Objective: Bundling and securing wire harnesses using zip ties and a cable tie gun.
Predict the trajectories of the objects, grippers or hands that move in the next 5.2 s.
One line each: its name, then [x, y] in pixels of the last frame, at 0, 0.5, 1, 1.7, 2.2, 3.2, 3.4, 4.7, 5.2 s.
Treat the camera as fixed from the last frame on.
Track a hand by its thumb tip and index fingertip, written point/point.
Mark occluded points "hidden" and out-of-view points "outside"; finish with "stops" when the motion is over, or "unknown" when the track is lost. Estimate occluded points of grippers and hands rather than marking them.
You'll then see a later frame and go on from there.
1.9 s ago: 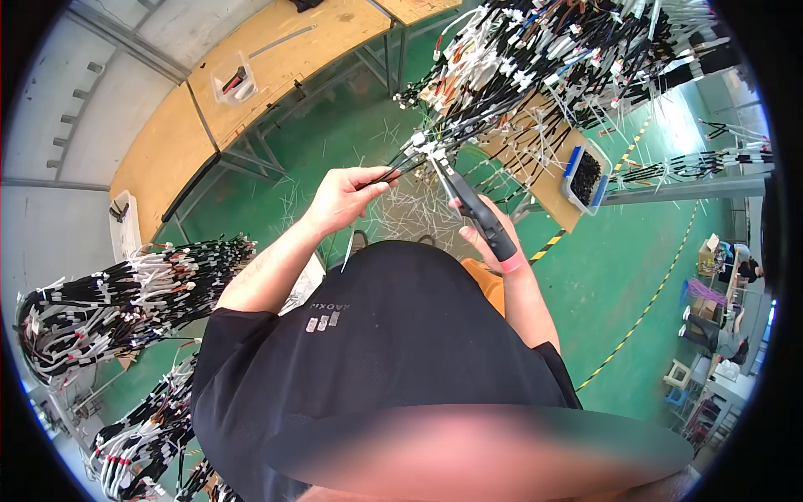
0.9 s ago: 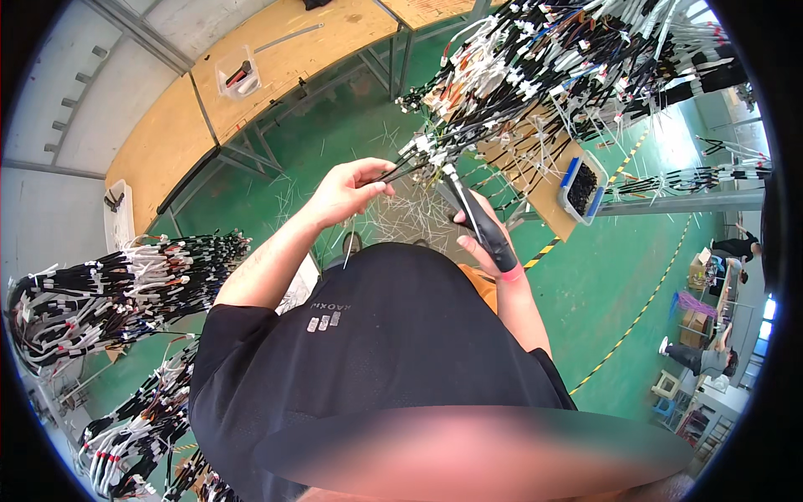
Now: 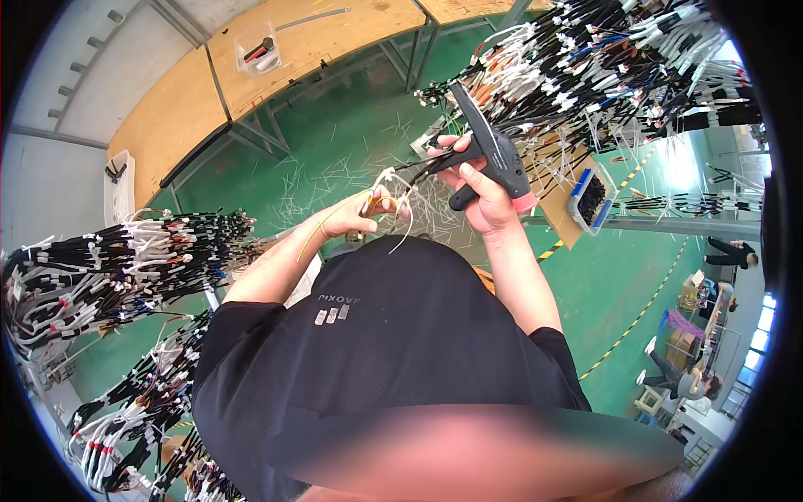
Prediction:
black cable tie gun with red cap: [494, 156] [458, 206] [453, 198] [461, 224] [458, 230] [472, 237] [482, 232] [472, 225] [564, 241]
black wire harness with white connectors: [420, 168] [415, 142] [421, 124] [430, 140] [436, 138] [468, 148] [457, 134] [449, 129] [496, 146]
left hand: [381, 220]/[390, 207] [344, 164]/[375, 142] [349, 146]/[360, 148] [381, 165]/[375, 160] [378, 170]/[379, 171] [421, 153]/[438, 139] [413, 125]/[419, 134] [384, 133]/[385, 128] [468, 222]/[487, 186]
right hand: [462, 167]/[460, 147] [435, 219]/[428, 183] [429, 212]/[427, 178] [438, 246]/[437, 214] [431, 242]/[445, 233] [451, 246]/[455, 225] [459, 242]/[467, 218] [460, 226]/[467, 206] [545, 228]/[554, 223]

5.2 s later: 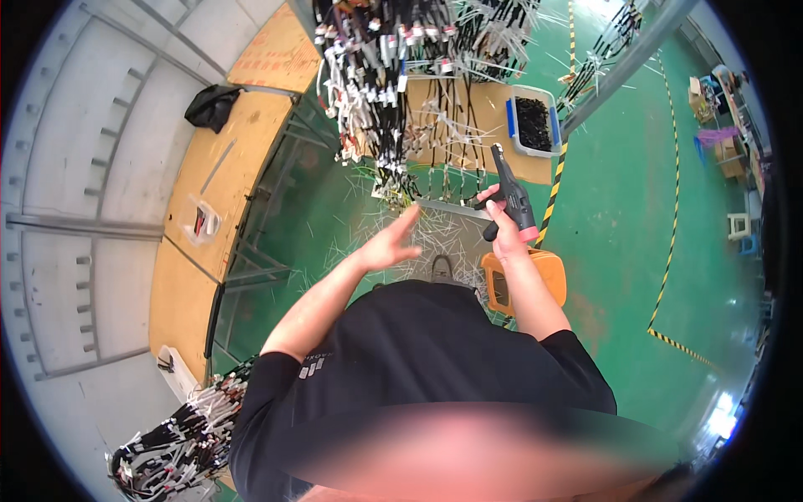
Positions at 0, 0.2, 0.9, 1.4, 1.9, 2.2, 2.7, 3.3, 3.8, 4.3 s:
black cable tie gun with red cap: [513, 198] [521, 202] [584, 194] [588, 102] [571, 102] [558, 114] [534, 140] [507, 87] [431, 7] outside
black wire harness with white connectors and zip tie tails: hidden hidden [507, 96] [594, 121] [515, 123] [487, 126] [291, 83] hidden hidden hidden
left hand: [417, 250]/[413, 206] [465, 135]/[428, 94] [534, 133]/[531, 134] [621, 200]/[606, 208] [526, 220]/[511, 165] [475, 230]/[472, 161] [305, 145]/[283, 104] unknown
right hand: [485, 203]/[492, 190] [497, 207]/[503, 195] [561, 193]/[565, 181] [567, 98]/[543, 85] [553, 126]/[490, 95] [514, 136]/[464, 99] [468, 143]/[485, 99] [473, 107]/[462, 49] [393, 33]/outside [385, 30]/outside

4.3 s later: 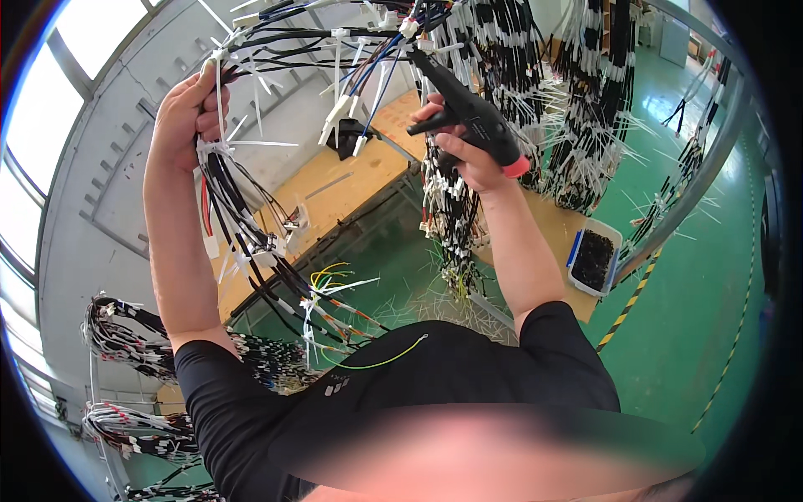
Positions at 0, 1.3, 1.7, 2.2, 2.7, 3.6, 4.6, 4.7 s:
black cable tie gun with red cap: [474, 118] [506, 160] [504, 148] [521, 165] [523, 182] [495, 129] [486, 131] [487, 132]
black wire harness with white connectors and zip tie tails: [226, 65] [434, 172] [442, 158] [429, 136] [381, 112] [360, 112] [360, 103] [360, 105]
left hand: [211, 62]/[228, 77] [403, 173]/[391, 130] [479, 173]/[464, 123] [467, 149]/[465, 126] [411, 100]/[403, 90] [391, 52]/[395, 83] [399, 58]/[398, 73] [399, 59]/[398, 74]
right hand: [434, 139]/[428, 97] [455, 176]/[457, 134] [466, 162]/[471, 136] [480, 176]/[484, 148] [480, 189]/[488, 164] [467, 148]/[460, 115] [458, 154]/[447, 110] [459, 155]/[448, 112]

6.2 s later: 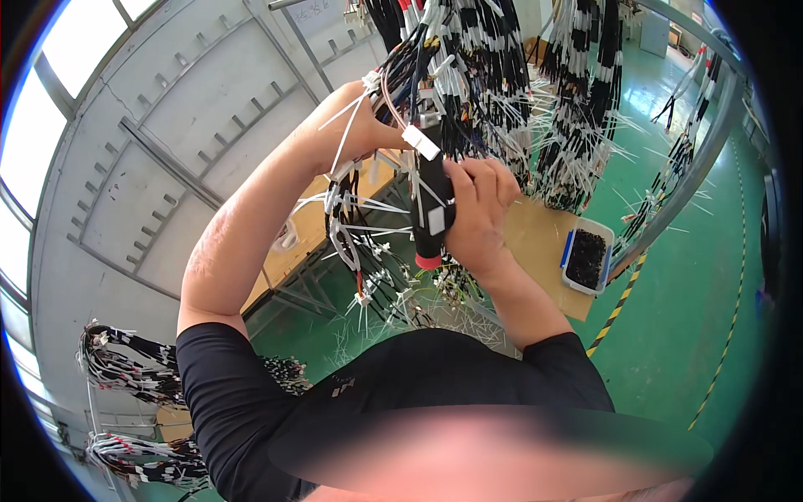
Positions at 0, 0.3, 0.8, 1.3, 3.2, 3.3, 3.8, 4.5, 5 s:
black cable tie gun with red cap: [430, 195] [483, 195] [451, 189] [455, 191] [502, 193] [512, 193] [475, 189] [472, 189] [515, 183]
black wire harness with white connectors and zip tie tails: [364, 132] [356, 123] [354, 120] [357, 121] [373, 141] [368, 141] [366, 141] [390, 144] [387, 139]
left hand: [419, 142]/[402, 119] [394, 104]/[390, 116] [391, 95]/[393, 109] [394, 100]/[383, 119] [391, 129]/[400, 111] [388, 126]/[395, 112] [386, 123]/[397, 109] [411, 118]/[432, 92] [399, 121]/[412, 93]
right hand: [451, 196]/[452, 163] [442, 213]/[447, 165] [422, 206]/[418, 165] [425, 206]/[425, 170] [469, 214]/[465, 174] [479, 222]/[468, 176] [499, 176]/[483, 145] [495, 183]/[488, 148] [504, 196]/[488, 163]

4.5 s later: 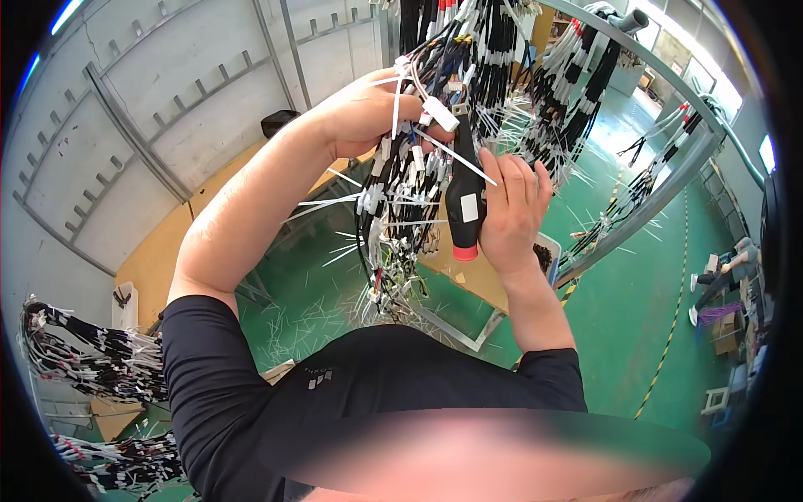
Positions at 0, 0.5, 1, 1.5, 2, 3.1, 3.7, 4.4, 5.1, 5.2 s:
black cable tie gun with red cap: [465, 188] [508, 189] [501, 186] [512, 185] [508, 185] [537, 205] [596, 131] [535, 141] [497, 176] [520, 174]
black wire harness with white connectors and zip tie tails: [397, 131] [389, 125] [382, 125] [390, 127] [390, 132] [410, 173] [474, 182] [473, 201] [487, 202] [487, 198]
left hand: [427, 110]/[448, 90] [407, 110]/[423, 86] [421, 104]/[427, 86] [420, 106]/[429, 97] [423, 108]/[430, 97] [398, 142]/[435, 163] [475, 172]/[505, 187] [476, 153]/[502, 171] [509, 175]/[521, 166] [502, 167]/[513, 168]
right hand: [488, 186]/[488, 153] [495, 199]/[486, 166] [483, 210]/[472, 178] [486, 210]/[477, 176] [486, 194]/[484, 181] [500, 227]/[506, 187] [549, 164]/[534, 115] [501, 167]/[504, 135] [503, 173]/[495, 138] [516, 174]/[513, 146]

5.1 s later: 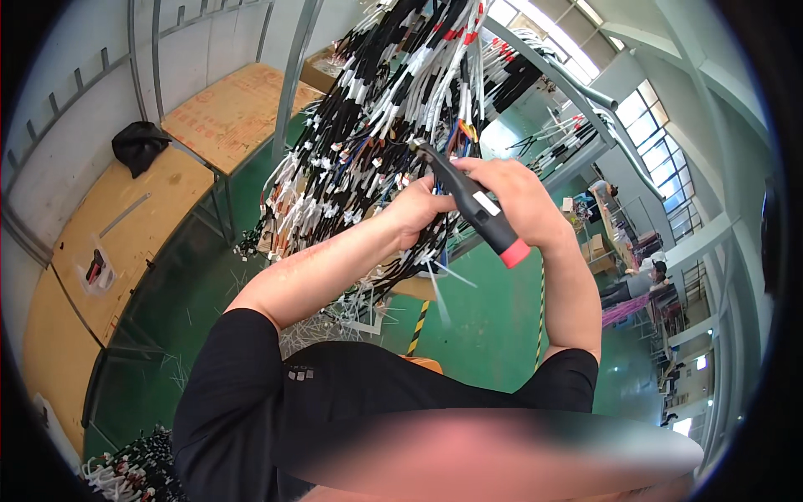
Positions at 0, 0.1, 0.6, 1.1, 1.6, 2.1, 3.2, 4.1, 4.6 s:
black cable tie gun with red cap: [477, 207] [493, 203] [528, 183] [518, 187] [500, 182] [526, 174] [528, 200] [498, 238] [465, 273]
black wire harness with white connectors and zip tie tails: [438, 220] [441, 217] [445, 214] [443, 217] [435, 216] [439, 212] [440, 212] [430, 218] [429, 238]
left hand: [464, 196]/[463, 183] [457, 190]/[462, 188] [460, 192]/[458, 187] [446, 193]/[451, 191] [439, 186]/[452, 182] [450, 185]/[454, 186] [452, 187]/[457, 185] [437, 200]/[446, 189] [402, 174]/[442, 184]
right hand: [481, 204]/[473, 173] [489, 203]/[485, 179] [505, 202]/[491, 172] [497, 210]/[489, 179] [491, 200]/[483, 172] [500, 210]/[489, 181] [521, 228]/[510, 199] [504, 240]/[508, 216] [440, 296]/[441, 264]

